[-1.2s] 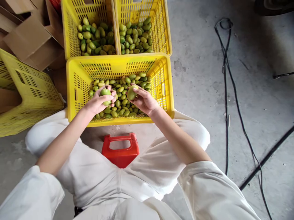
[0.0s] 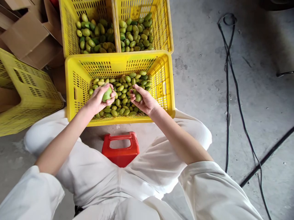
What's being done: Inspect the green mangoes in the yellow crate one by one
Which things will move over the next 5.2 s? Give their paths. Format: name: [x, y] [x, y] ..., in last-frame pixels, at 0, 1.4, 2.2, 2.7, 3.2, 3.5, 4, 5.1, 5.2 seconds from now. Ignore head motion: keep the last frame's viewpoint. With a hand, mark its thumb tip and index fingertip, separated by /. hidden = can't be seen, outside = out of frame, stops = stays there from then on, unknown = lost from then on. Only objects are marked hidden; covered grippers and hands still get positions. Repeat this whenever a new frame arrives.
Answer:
green mango: [107, 94] [106, 90] [106, 91] [108, 90] [105, 91] [110, 91] [110, 88] [110, 94] [108, 94]
yellow-green mango: [137, 95] [136, 96] [134, 96] [138, 91] [140, 93] [138, 89] [139, 88] [133, 94] [135, 96]
left hand: [115, 81]/[110, 89] [116, 88]/[112, 87] [115, 89]/[109, 88] [109, 80]/[110, 84] [114, 79]/[108, 84] [112, 78]/[114, 82] [115, 83]/[109, 85] [118, 88]/[110, 88] [119, 90]/[109, 89]
right hand: [130, 83]/[134, 87] [128, 87]/[131, 90] [127, 88]/[133, 89] [139, 80]/[137, 83] [133, 82]/[139, 84] [137, 81]/[137, 82] [134, 77]/[134, 84] [129, 81]/[134, 86] [128, 83]/[134, 87]

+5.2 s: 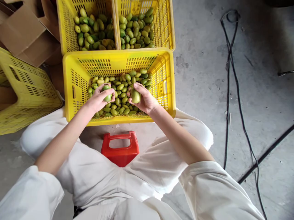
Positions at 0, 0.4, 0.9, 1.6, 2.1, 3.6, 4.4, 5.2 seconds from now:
green mango: [107, 94] [113, 92] [106, 91] [108, 91] [113, 91] [109, 91] stops
yellow-green mango: [136, 95] [133, 96] [135, 94] [136, 92] [132, 92] [132, 86] [132, 89] [135, 92]
left hand: [118, 89]/[109, 88] [113, 84]/[115, 84] [115, 86]/[110, 85] [117, 88]/[112, 84] [116, 88]/[114, 83] [107, 78]/[112, 80] [116, 86]/[108, 86] [118, 90]/[110, 88]
right hand: [128, 82]/[135, 86] [132, 86]/[128, 85] [129, 90]/[127, 86] [126, 91]/[129, 86] [129, 84]/[132, 82] [132, 83]/[132, 81] [130, 83]/[132, 83] [126, 89]/[131, 86]

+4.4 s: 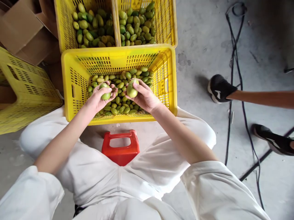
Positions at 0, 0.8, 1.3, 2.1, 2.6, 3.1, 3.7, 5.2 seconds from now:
green mango: [105, 92] [106, 91] [108, 87] [111, 86] [107, 86] [109, 91] stops
yellow-green mango: [132, 88] [135, 91] [136, 89] [134, 92] [137, 91] [135, 86] [139, 85] [139, 89]
left hand: [115, 84]/[108, 85] [117, 89]/[109, 87] [112, 78]/[108, 80] [111, 80]/[111, 79] [106, 77]/[108, 79] [117, 85]/[110, 85] [109, 79]/[113, 83] [114, 88]/[111, 82]
right hand: [130, 81]/[132, 82] [126, 87]/[131, 85] [134, 77]/[132, 80] [132, 79]/[131, 82] [130, 79]/[133, 83] [135, 77]/[136, 80] [135, 76]/[134, 78] [135, 74]/[131, 80]

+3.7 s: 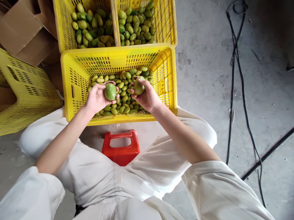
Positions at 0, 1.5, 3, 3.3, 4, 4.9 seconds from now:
green mango: [110, 92] [110, 91] [100, 92] [97, 95] [100, 97] hidden
yellow-green mango: [139, 86] [138, 89] [133, 104] hidden hidden hidden
left hand: [109, 80]/[113, 84] [113, 88]/[111, 83] [98, 86]/[97, 85] [95, 87]/[94, 86] [99, 93]/[97, 93] [87, 59]/[96, 62]
right hand: [135, 76]/[134, 78] [135, 75]/[131, 80] [131, 99]/[132, 98] unknown

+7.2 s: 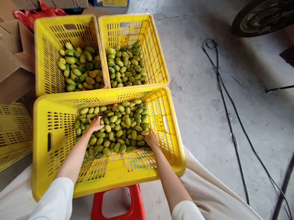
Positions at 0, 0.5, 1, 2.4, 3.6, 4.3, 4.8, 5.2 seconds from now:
yellowish mango: hidden hidden [103, 162] [106, 163] [100, 158] [91, 153] hidden hidden
dark green mango: hidden hidden hidden hidden [122, 162] [142, 149] [140, 149] [138, 150]
left hand: [103, 125]/[104, 120] [102, 134]/[102, 131] [106, 161]/[106, 155] [108, 159]/[106, 156] [109, 161]/[100, 152] [94, 149]/[94, 148] [102, 157]/[109, 149] [109, 157]/[110, 150]
right hand: [148, 136]/[147, 130] [136, 137]/[135, 139] [128, 129]/[127, 127] [119, 129]/[123, 129] [114, 185]/[118, 157] [132, 157]/[138, 143] [127, 157]/[134, 144] [124, 155]/[132, 144]

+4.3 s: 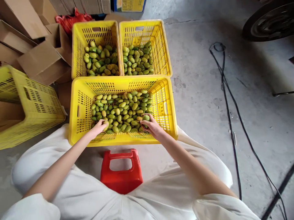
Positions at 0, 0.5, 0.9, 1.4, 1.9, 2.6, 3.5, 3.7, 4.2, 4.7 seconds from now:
dark green mango: [146, 119] [144, 116] [142, 118] [135, 118] [141, 119] [141, 121] [140, 121] [138, 115] [143, 119] [144, 119]
pale yellow-green mango: hidden hidden hidden [110, 120] [115, 121] [111, 119] [112, 121] [115, 115] [111, 117] [109, 113]
left hand: [108, 123]/[107, 123] [112, 133]/[117, 129] [117, 134]/[118, 129] [116, 123]/[111, 115] [117, 109]/[118, 117] [118, 105]/[113, 114] [118, 107]/[116, 116] [117, 109]/[115, 110] [123, 115]/[117, 118] [115, 103]/[110, 108]
right hand: [138, 122]/[142, 117] [135, 119]/[140, 116] [132, 119]/[138, 116] [133, 114]/[137, 113] [136, 106]/[137, 114] [134, 106]/[136, 115] [135, 108]/[136, 113] [135, 112]/[140, 106] [134, 105]/[136, 113] [135, 109]/[140, 108]

